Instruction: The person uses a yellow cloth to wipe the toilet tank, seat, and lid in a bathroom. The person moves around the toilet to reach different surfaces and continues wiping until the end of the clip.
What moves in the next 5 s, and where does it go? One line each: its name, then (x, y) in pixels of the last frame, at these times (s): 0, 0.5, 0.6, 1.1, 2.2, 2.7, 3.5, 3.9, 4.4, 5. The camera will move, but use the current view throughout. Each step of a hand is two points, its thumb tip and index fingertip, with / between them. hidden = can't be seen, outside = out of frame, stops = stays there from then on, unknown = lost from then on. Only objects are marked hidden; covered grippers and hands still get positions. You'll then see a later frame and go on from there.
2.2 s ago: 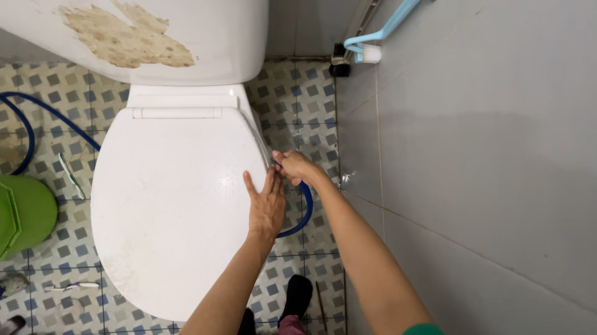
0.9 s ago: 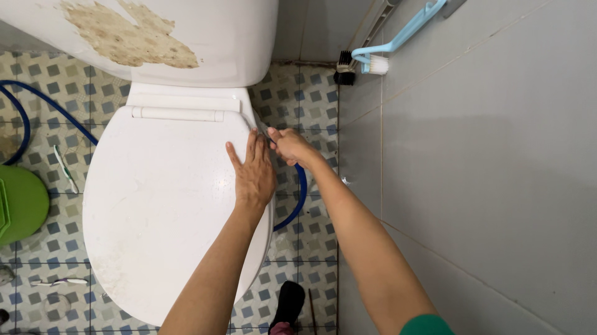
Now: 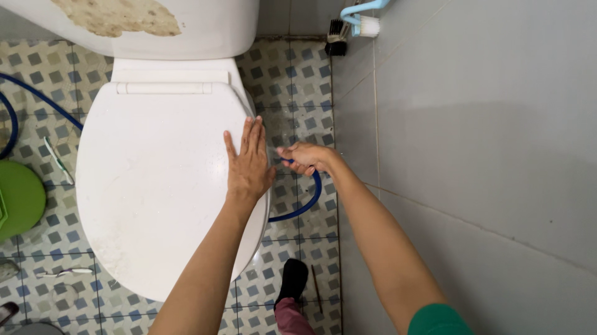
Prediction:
blue water hose: (312, 203) (311, 228) (308, 236) (301, 253) (284, 295) (253, 330) (187, 329) (95, 266) (50, 238) (5, 187)
left hand: (274, 171)/(259, 128) (270, 188)/(265, 172) (264, 194)/(261, 184) (264, 218)/(262, 205) (246, 292)/(248, 274) (218, 326)/(219, 305) outside/(168, 311) outside/(105, 313) outside/(54, 320) (3, 312)/(14, 285)
right hand: (277, 148)/(289, 164) (282, 176)/(294, 192) (280, 185)/(292, 201) (277, 207)/(289, 223) (274, 262)/(284, 279) (256, 292)/(258, 313) (209, 308)/(211, 327) (177, 300)/(175, 317) (126, 290)/(123, 306) (95, 263)/(85, 274)

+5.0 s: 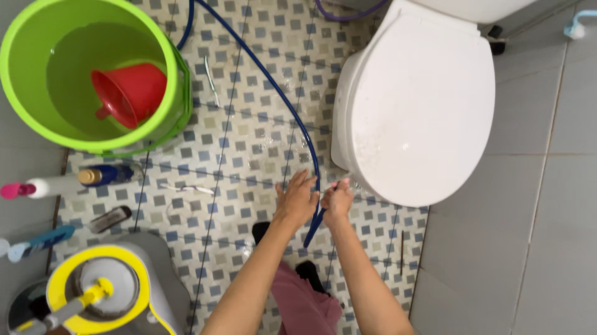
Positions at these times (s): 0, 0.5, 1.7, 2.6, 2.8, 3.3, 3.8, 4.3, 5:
blue water hose: (287, 102) (272, 57) (273, 46) (295, 74) (307, 86) (336, 136) (341, 217) (272, 72) (272, 72)
left hand: (316, 194)/(315, 177) (300, 167)/(300, 155) (287, 134)/(289, 129) (313, 159)/(316, 153) (341, 182)/(342, 175) (373, 246)/(373, 238) (381, 305)/(379, 297) (392, 286)/(390, 278) (394, 83)/(392, 94)
right hand: (348, 179)/(335, 187) (352, 148)/(337, 155) (384, 85)/(366, 92) (388, 179)/(373, 183) (376, 197)/(363, 204) (393, 264)/(383, 264) (385, 328)/(378, 328) (414, 303)/(411, 304) (462, 79)/(440, 88)

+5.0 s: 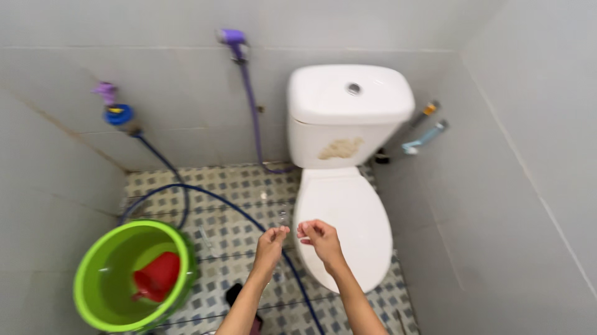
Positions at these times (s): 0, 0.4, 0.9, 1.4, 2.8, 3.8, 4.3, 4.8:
purple tap handle: (105, 90) (105, 90) (105, 90) (125, 76) hidden hidden hidden (114, 42)
yellow cloth: hidden hidden hidden hidden hidden outside outside (458, 134)
left hand: (283, 230)/(288, 232) (216, 174)/(224, 175) (176, 137)/(185, 138) (167, 123)/(174, 123) (460, 220)/(464, 225) outside outside (460, 112)/(450, 82)
right hand: (306, 224)/(301, 229) (228, 146)/(231, 149) (166, 105)/(175, 92) (177, 100)/(164, 98) (578, 227)/(574, 217) unknown

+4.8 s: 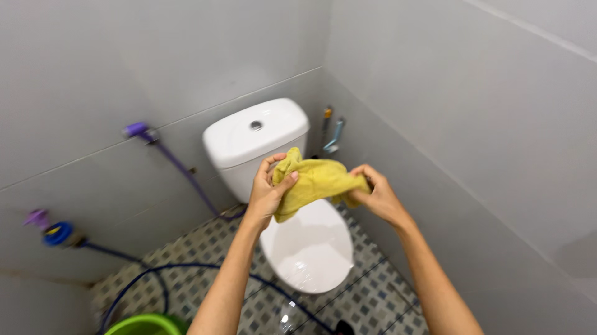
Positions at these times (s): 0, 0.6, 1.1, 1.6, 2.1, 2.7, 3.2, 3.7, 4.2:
yellow cloth: (315, 181) (220, 237) (212, 222) (228, 191) (213, 168) (237, 113) (238, 150) (245, 163) (250, 163)
left hand: (300, 176)/(291, 158) (199, 251)/(195, 229) (157, 251)/(142, 251) (193, 176)/(200, 178) (220, 149)/(225, 146) (218, 97)/(221, 95) (232, 164)/(237, 162) (237, 167)/(233, 157) (235, 165)/(237, 161)
right hand: (342, 191)/(345, 175) (236, 203)/(239, 201) (257, 190)/(255, 177) (270, 162)/(270, 157) (215, 157)/(217, 133) (236, 98)/(245, 94) (249, 167)/(253, 163) (248, 163)/(252, 143) (261, 161)/(266, 160)

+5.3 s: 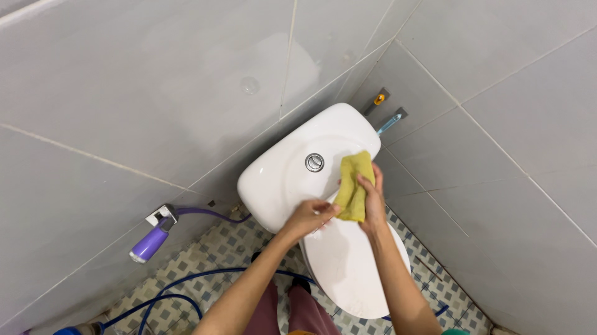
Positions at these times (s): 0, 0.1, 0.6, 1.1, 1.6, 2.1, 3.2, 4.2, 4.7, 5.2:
yellow cloth: (354, 186) (359, 166) (358, 120) (357, 110) (326, 122) (398, 195) (401, 181) (400, 198) (361, 240) (347, 270)
left hand: (332, 204)/(327, 205) (311, 188)/(305, 182) (289, 174)/(287, 165) (293, 175)/(291, 166) (294, 176)/(292, 167) (292, 173)/(290, 166) (294, 172)/(292, 165) (297, 173)/(292, 158) (342, 239)/(340, 232) (313, 257)/(305, 246)
right hand: (360, 177)/(364, 161) (351, 163)/(361, 142) (342, 121)/(348, 106) (342, 102)/(346, 97) (307, 125)/(308, 119) (388, 154)/(389, 162) (407, 153)/(409, 158) (404, 172)/(394, 181) (371, 210)/(343, 216) (344, 249)/(328, 237)

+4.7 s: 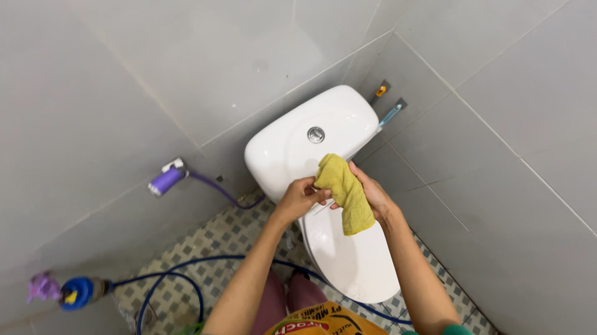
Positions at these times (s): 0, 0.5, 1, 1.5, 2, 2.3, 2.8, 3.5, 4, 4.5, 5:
yellow cloth: (346, 193) (332, 217) (330, 211) (311, 164) (273, 121) (266, 151) (268, 151) (270, 165) (265, 153) (271, 146) (284, 123)
left hand: (329, 192)/(328, 188) (300, 205)/(294, 197) (246, 213)/(247, 212) (226, 228)/(207, 214) (230, 190)/(227, 173) (210, 176)/(223, 165) (236, 224)/(229, 208) (240, 183)/(237, 175) (243, 188)/(235, 176) (219, 149)/(239, 143) (236, 146)/(240, 137)
right hand: (353, 161)/(330, 171) (328, 194)/(315, 189) (325, 189)/(317, 184) (308, 150)/(309, 138) (256, 129)/(259, 114) (252, 164)/(250, 146) (258, 169)/(251, 153) (261, 182)/(251, 174) (256, 169)/(249, 156) (257, 161)/(257, 144) (261, 133)/(266, 114)

